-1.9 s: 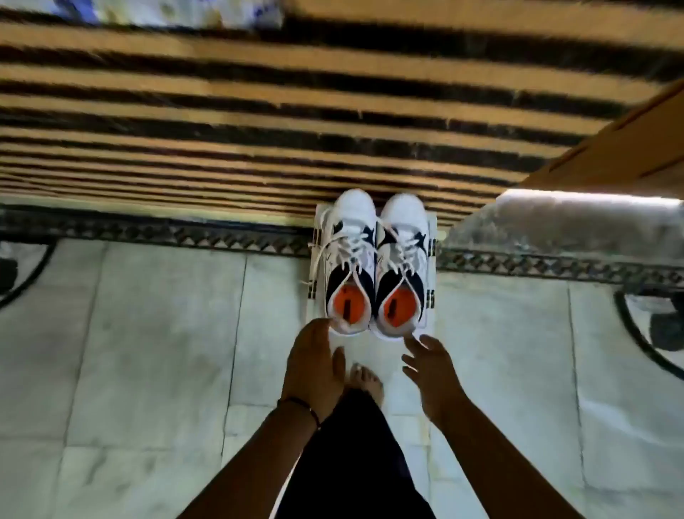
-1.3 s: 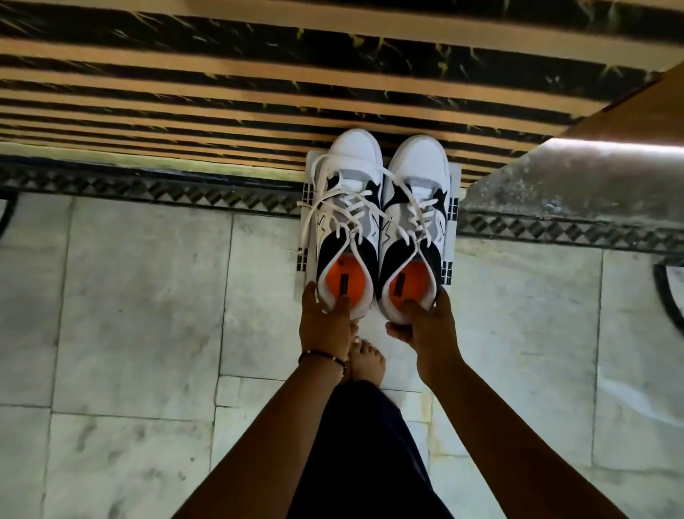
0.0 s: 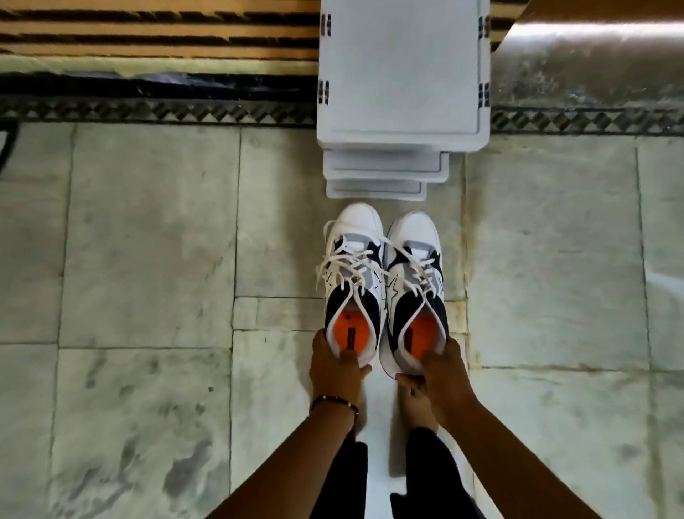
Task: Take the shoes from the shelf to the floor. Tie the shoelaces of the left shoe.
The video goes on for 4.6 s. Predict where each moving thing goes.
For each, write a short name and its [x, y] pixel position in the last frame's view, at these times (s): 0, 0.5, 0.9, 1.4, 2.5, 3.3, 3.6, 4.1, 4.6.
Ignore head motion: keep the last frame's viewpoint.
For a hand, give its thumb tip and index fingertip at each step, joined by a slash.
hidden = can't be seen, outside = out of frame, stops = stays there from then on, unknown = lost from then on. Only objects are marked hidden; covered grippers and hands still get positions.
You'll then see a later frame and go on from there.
white and black sneaker with orange insole: [354, 284] [365, 277] [364, 285] [363, 290] [364, 297] [364, 292] stops
white and black sneaker with orange insole: [415, 292] [404, 273] [403, 284] stops
left hand: [350, 346]/[335, 326] [365, 312]/[354, 306] [362, 281]/[354, 266] [355, 270]/[358, 270] [372, 277]/[377, 282] [366, 255]/[370, 256] [317, 248]/[320, 254] [351, 273]/[358, 258] [350, 279]/[351, 278]
right hand: [422, 356]/[428, 337] [395, 313]/[411, 306] [382, 268]/[374, 255] [364, 279]/[368, 283] [373, 265]/[371, 272] [372, 260]/[368, 264] [402, 257]/[398, 265] [371, 275]/[381, 274] [383, 279]/[382, 285]

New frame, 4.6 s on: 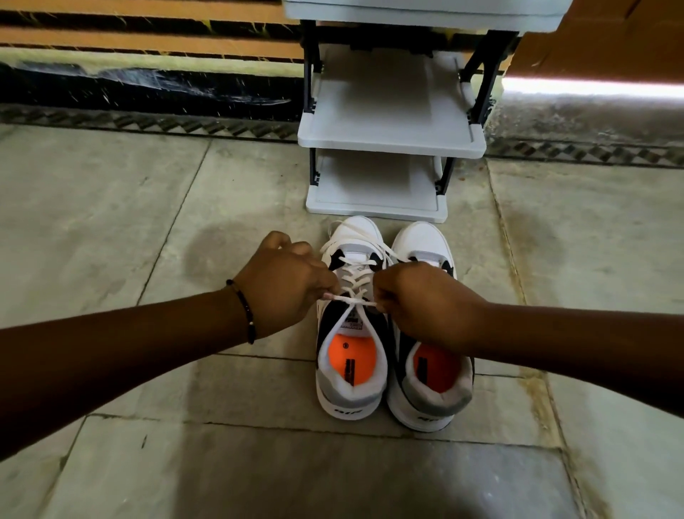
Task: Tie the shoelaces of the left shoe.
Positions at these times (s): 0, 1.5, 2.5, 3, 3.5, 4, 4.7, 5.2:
left hand: [326, 289]/[330, 298] [313, 255]/[328, 278] [343, 284]/[358, 277] [349, 283]/[349, 278] [341, 266]/[339, 273] [332, 260]/[349, 275] [348, 298]/[339, 274] [352, 297]/[344, 272]
right hand: [391, 301]/[389, 309] [361, 271]/[355, 277] [353, 286]/[339, 270] [357, 287]/[342, 276] [352, 282]/[344, 282] [355, 283]/[350, 286] [364, 289]/[358, 291] [351, 286]/[353, 285]

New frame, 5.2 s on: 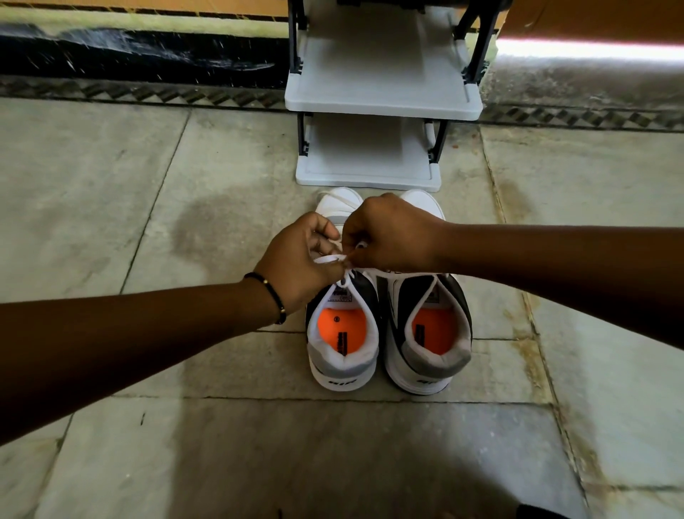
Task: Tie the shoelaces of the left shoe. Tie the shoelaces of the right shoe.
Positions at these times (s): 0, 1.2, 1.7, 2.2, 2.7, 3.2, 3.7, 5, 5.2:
left hand: [348, 265]/[340, 239] [340, 246]/[341, 238] [304, 236]/[325, 222] [294, 243]/[298, 241] [286, 248]/[288, 253] [335, 267]/[336, 242] [382, 334]/[372, 272] [421, 217]/[443, 211] [452, 209]/[475, 205]
right hand: [347, 253]/[350, 252] [339, 257]/[348, 257] [374, 268]/[375, 271] [372, 290]/[376, 294] [378, 290]/[381, 293] [413, 279]/[414, 277] [429, 276]/[428, 245] [451, 239]/[443, 252] [420, 273]/[428, 274]

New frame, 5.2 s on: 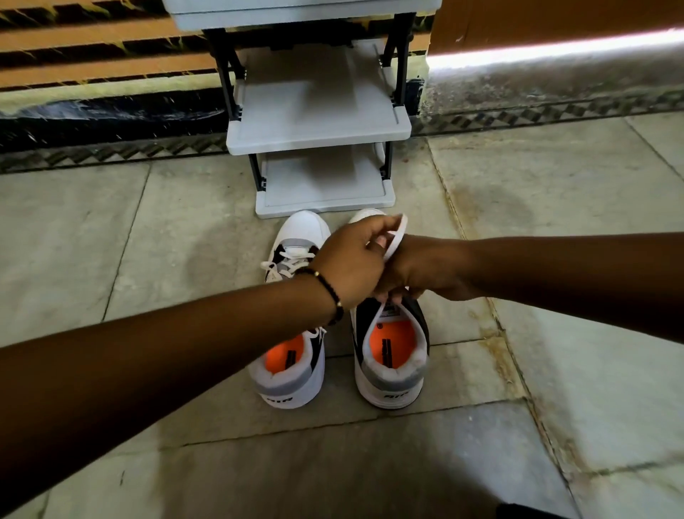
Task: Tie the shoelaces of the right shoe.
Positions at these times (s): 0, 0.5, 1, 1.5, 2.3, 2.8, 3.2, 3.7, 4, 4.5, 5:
left hand: [384, 229]/[407, 221] [377, 287]/[388, 289] [393, 253]/[386, 273] [384, 230]/[392, 231] [306, 221]/[318, 214] [316, 255]/[302, 207] [356, 276]/[350, 277] [342, 269]/[341, 276] [341, 267]/[343, 276] [365, 238]/[364, 265] [367, 254]/[387, 241]
right hand: [366, 292]/[368, 294] [380, 271]/[380, 283] [401, 252]/[396, 250] [385, 244]/[383, 242] [455, 220]/[474, 246] [471, 252]/[466, 241] [386, 298]/[402, 295] [403, 286]/[414, 287] [401, 283]/[410, 279] [391, 241]/[387, 256] [385, 243]/[366, 247]

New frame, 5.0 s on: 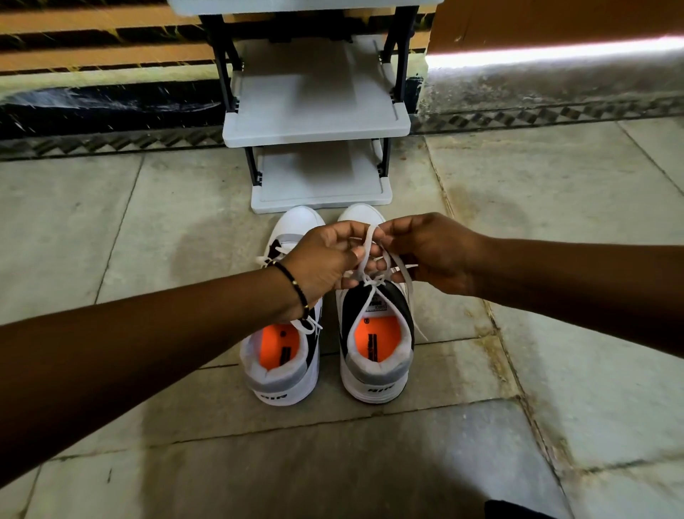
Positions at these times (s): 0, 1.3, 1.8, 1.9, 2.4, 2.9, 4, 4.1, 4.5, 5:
left hand: [366, 249]/[386, 236] [375, 249]/[372, 251] [373, 255]/[374, 242] [370, 252]/[372, 245] [378, 275]/[373, 250] [368, 261]/[383, 250] [285, 258]/[292, 266] [279, 262]/[291, 268] [301, 264]/[304, 264] [288, 329]/[283, 295]
right hand: [383, 239]/[364, 243] [381, 247]/[369, 250] [387, 256]/[376, 254] [388, 259]/[375, 259] [380, 267]/[381, 264] [377, 263]/[385, 262] [424, 299]/[442, 301] [425, 300]/[443, 305] [418, 302]/[437, 310] [383, 321]/[380, 314]

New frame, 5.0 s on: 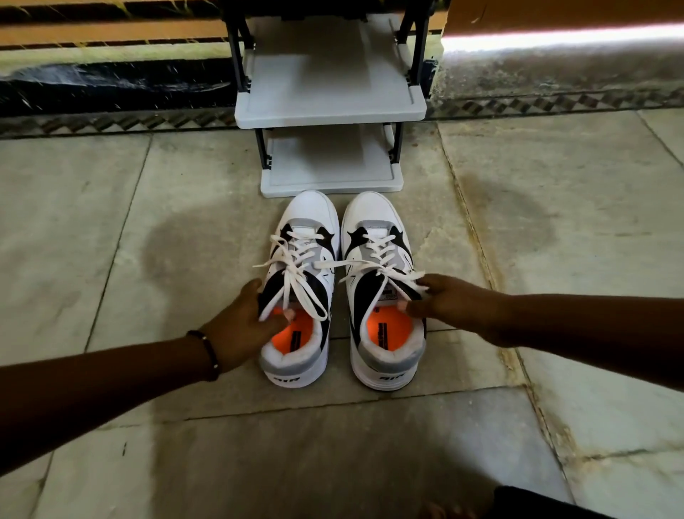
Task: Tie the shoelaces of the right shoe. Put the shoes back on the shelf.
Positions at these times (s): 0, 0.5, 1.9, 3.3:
white and black sneaker with orange insole: [300, 285] [306, 272] hidden outside
white and black sneaker with orange insole: [381, 285] [376, 276] hidden outside
left hand: [299, 312]/[294, 278] [301, 324]/[283, 268] unknown
right hand: [394, 306]/[391, 300] [391, 318]/[385, 268] unknown

